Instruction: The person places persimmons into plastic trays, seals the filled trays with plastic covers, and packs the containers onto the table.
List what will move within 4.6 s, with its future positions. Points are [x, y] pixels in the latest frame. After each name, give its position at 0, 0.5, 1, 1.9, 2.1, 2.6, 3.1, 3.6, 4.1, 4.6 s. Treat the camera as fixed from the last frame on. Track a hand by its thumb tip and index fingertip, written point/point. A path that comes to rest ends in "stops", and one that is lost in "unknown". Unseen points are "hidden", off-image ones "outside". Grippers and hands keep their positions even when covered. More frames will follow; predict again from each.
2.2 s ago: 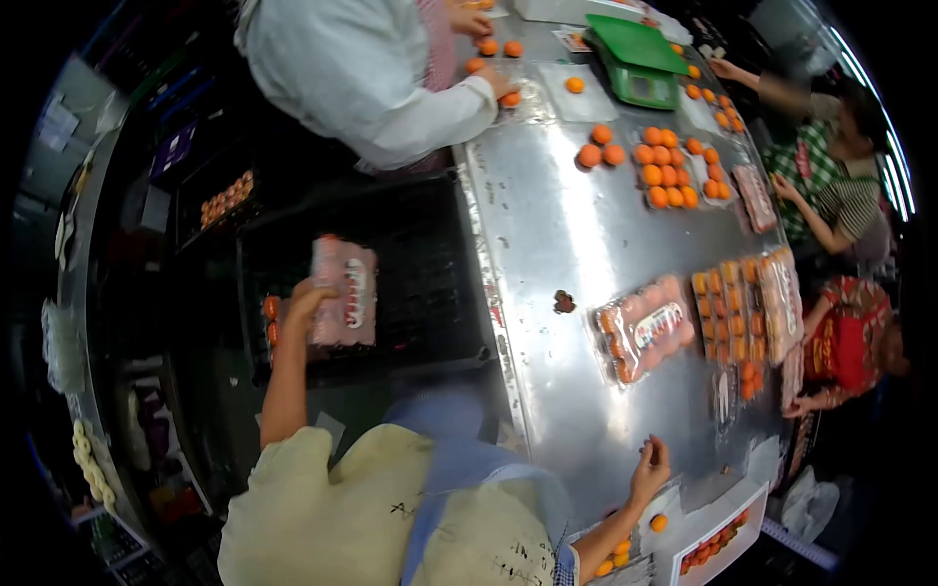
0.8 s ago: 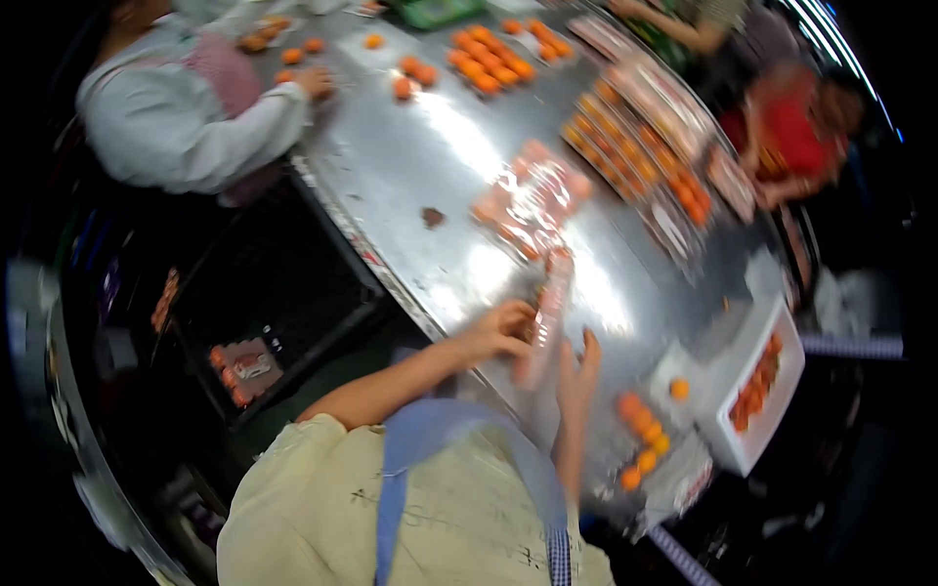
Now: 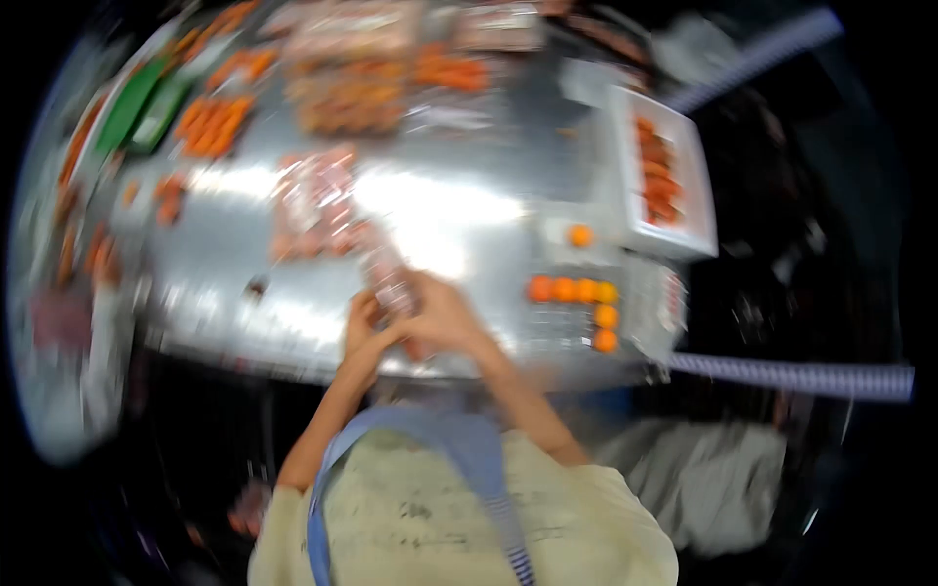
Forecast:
clear plastic clamshell container with label: [390, 286] [417, 296] [422, 291] [412, 272] [411, 281] [403, 271] [400, 273] [409, 308] stops
left hand: [404, 327]/[379, 290] [464, 326]/[464, 295] [501, 351]/[508, 321] [405, 327]/[398, 287] [382, 318]/[338, 282] [372, 318]/[338, 287] [375, 318]/[343, 293] [379, 372]/[350, 343] [319, 275]/[324, 275] [299, 235]/[309, 233]
right hand: [392, 327]/[397, 276] [378, 334]/[388, 306] [383, 315]/[397, 285] [382, 326]/[390, 316] [406, 314]/[405, 285] [400, 307]/[398, 294] [424, 211]/[412, 206] [446, 180]/[446, 181] [421, 183]/[442, 186] [394, 191]/[410, 191]

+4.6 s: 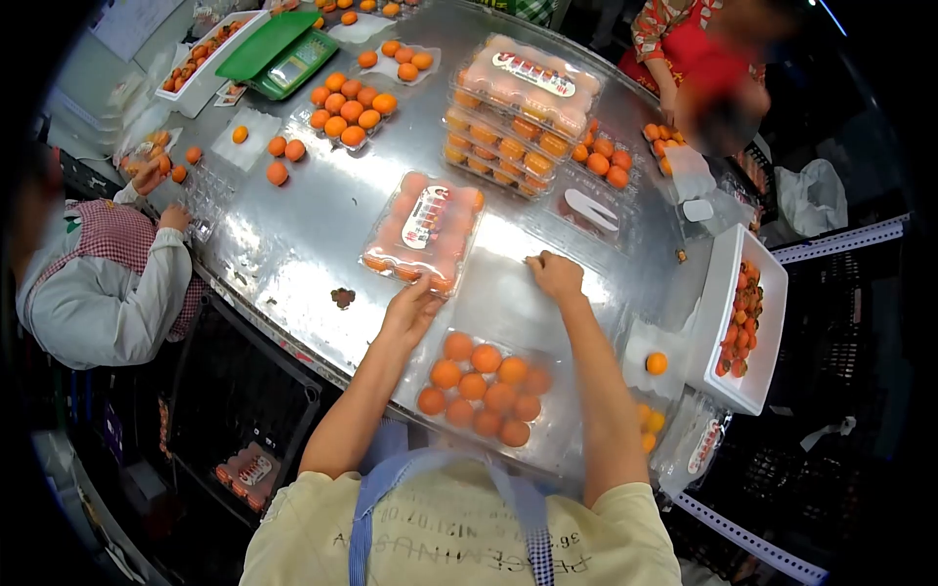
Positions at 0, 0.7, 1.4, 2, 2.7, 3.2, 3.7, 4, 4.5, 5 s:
orange persimmon: [500, 397] [500, 397] [500, 397] [500, 397] [508, 401] [447, 348] [332, 311] [351, 308] [457, 340] [748, 354]
orange persimmon: [526, 407] [526, 407] [526, 407] [526, 414] [537, 413] [531, 386] [369, 322] [383, 322] [480, 357] [764, 378]
left hand: [426, 272]/[435, 271] [410, 309]/[408, 302] [356, 334]/[396, 325] [446, 380]/[447, 363] [502, 394]/[501, 372] [428, 336]/[445, 325] [330, 310]/[350, 297] [347, 310]/[367, 297] [454, 351]/[443, 321] [475, 368]/[477, 351]
right hand: [528, 261]/[541, 265] [542, 317]/[551, 300] [584, 374]/[566, 362] [523, 394]/[536, 377] [520, 393]/[535, 374] [546, 361]/[527, 349] [398, 311]/[395, 285] [404, 316]/[412, 280] [458, 353]/[477, 301] [751, 355]/[760, 354]

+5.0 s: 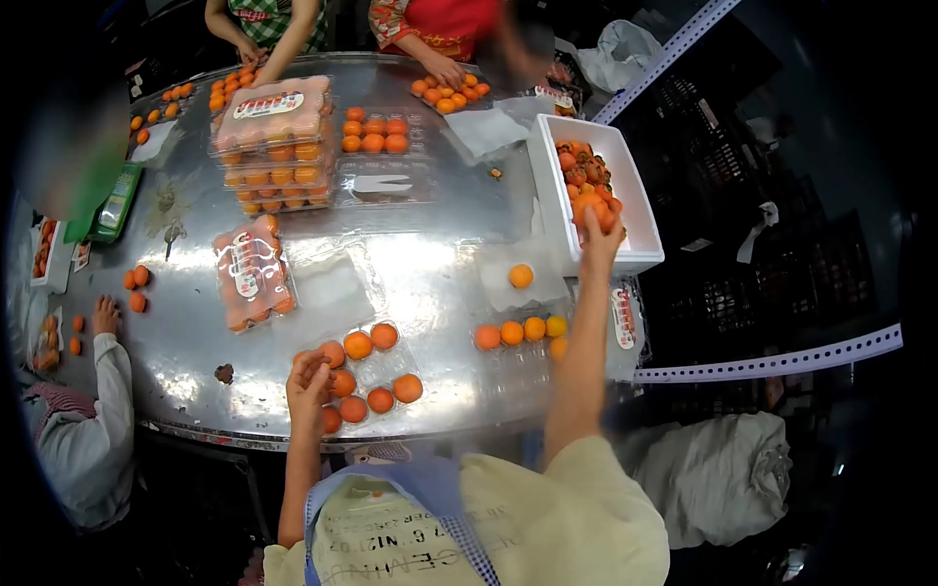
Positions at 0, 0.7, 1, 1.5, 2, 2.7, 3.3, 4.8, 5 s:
orange persimmon: [328, 419] [328, 419] [328, 419] [328, 419] [328, 419] [325, 419] [326, 417] [342, 407] [374, 387]
orange persimmon: [380, 400] [380, 400] [380, 400] [380, 400] [380, 400] [380, 400] [377, 399] [591, 214] hidden
orange persimmon: [407, 388] [405, 385] [410, 386] [423, 370] hidden hidden hidden hidden hidden
left hand: [325, 367]/[322, 352] [302, 405]/[300, 398] [313, 406]/[311, 398] [324, 405]/[322, 396] [320, 404]/[317, 395] [337, 429]/[316, 409] [335, 426]/[314, 411] [320, 397]/[345, 386] [350, 375]/[376, 360]
right hand: [589, 209]/[607, 203] [393, 389]/[389, 368] [408, 405]/[400, 376] [429, 366]/[408, 368] [557, 230]/[548, 220] [391, 350]/[391, 323] [384, 418]/[372, 393] [627, 217]/[599, 222] [458, 322]/[455, 289]

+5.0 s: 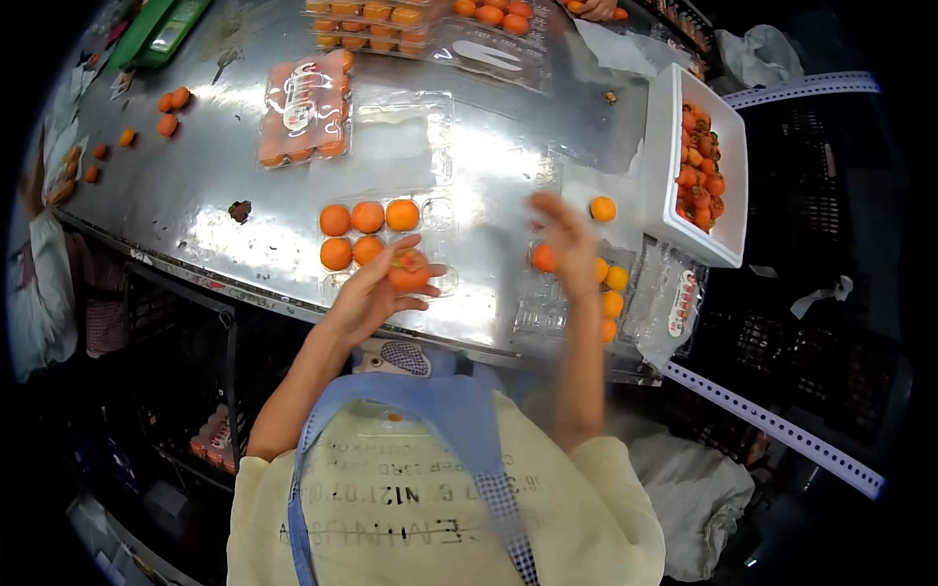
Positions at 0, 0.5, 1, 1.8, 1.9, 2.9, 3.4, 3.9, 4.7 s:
orange persimmon: [334, 220] [334, 220] [334, 220] [334, 220] [334, 220] [326, 217] [378, 227] [634, 196] hidden
orange persimmon: [366, 217] [366, 217] [366, 217] [366, 217] [366, 217] [363, 217] [376, 202] [611, 176] hidden
orange persimmon: [407, 270] [627, 229] hidden hidden hidden hidden hidden hidden hidden
orange persimmon: [371, 285] [371, 285] [371, 285] [375, 294] [385, 289] hidden hidden [611, 210] hidden
left hand: [386, 246]/[423, 238] [459, 268]/[482, 268] [365, 296]/[373, 290] [315, 282]/[315, 275] [314, 274]/[313, 265] [325, 223]/[312, 192] [375, 240]/[361, 198] [382, 242]/[378, 206] [325, 250]/[319, 232]
right hand: [536, 229]/[544, 191] [626, 238]/[642, 212] [516, 247]/[524, 218] [374, 304]/[372, 273] [380, 304]/[379, 270] [367, 222]/[365, 200] [376, 217]/[376, 186] [655, 189]/[627, 166] [420, 222]/[424, 194]

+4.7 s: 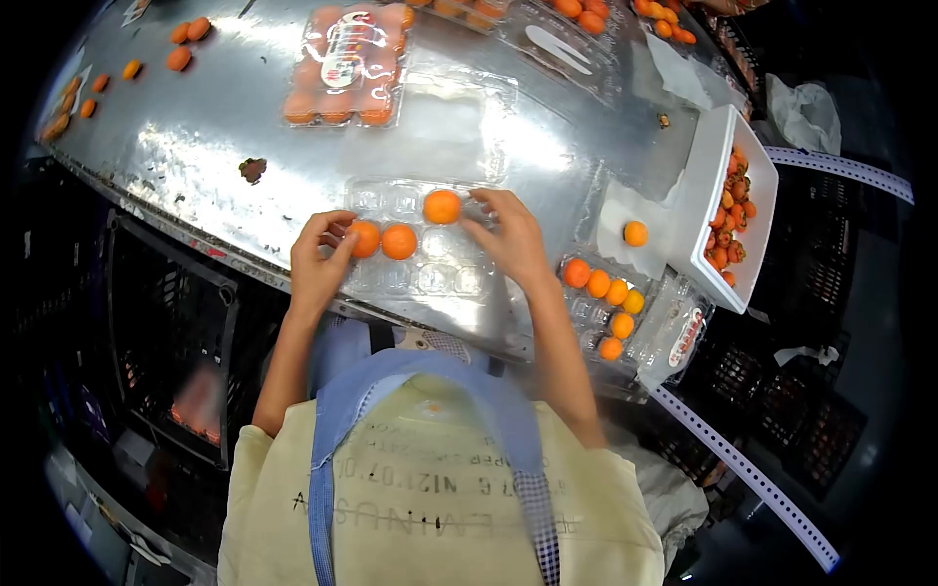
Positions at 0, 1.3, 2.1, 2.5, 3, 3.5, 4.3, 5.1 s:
yellow-orange persimmon: [441, 207] [441, 207] [441, 207] [441, 207] [441, 207] [441, 207] [482, 230] [503, 239]
orange persimmon: [362, 237] [349, 227] [377, 232] [408, 249] [728, 241] hidden hidden hidden
orange persimmon: [399, 240] [396, 243] [427, 240] [577, 243] [707, 254] hidden hidden hidden
left hand: [357, 237]/[351, 215] [320, 217]/[361, 204] [378, 245]/[378, 202] [409, 281]/[404, 225] [379, 273]/[337, 217] stops
right hand: [469, 224]/[478, 194] [399, 258]/[395, 225] [448, 223]/[409, 222] [407, 256]/[402, 229] [742, 257]/[727, 234] [511, 223]/[531, 192] [510, 232]/[479, 201] [536, 236]/[501, 225]

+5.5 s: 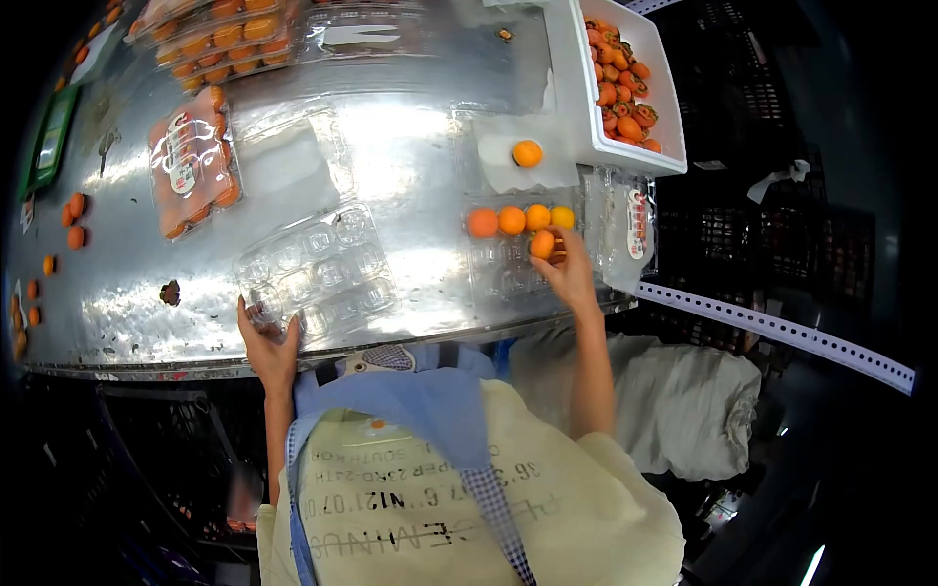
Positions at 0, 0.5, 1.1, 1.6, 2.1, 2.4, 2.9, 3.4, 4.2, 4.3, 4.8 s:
clear plastic clamshell container with label: [311, 270] [307, 257] [306, 268] [307, 266] [311, 274] [333, 266] [368, 263] [380, 280] [434, 305] [432, 295] [470, 298]
closed clamshell pack of persimmons: [193, 161] [193, 161] [193, 161] [193, 161] [193, 161] [231, 177] stops
left hand: [295, 321]/[242, 297] [297, 324]/[239, 303] [276, 313]/[234, 288] [220, 254]/[241, 249] [243, 249]/[259, 232] [200, 232]/[216, 214] [265, 252]/[259, 241] [310, 300]/[295, 293] [391, 440]/[340, 344] [402, 380]/[355, 327] [417, 357]/[356, 338]
right hand: [533, 259]/[547, 231] [542, 262]/[544, 234] [449, 235]/[457, 203] [336, 185]/[337, 180] [391, 216]/[368, 191] [467, 227]/[438, 189] [459, 250]/[440, 217] [467, 275]/[447, 252] [489, 291]/[470, 272] [497, 292]/[479, 273] [550, 282]/[527, 284]

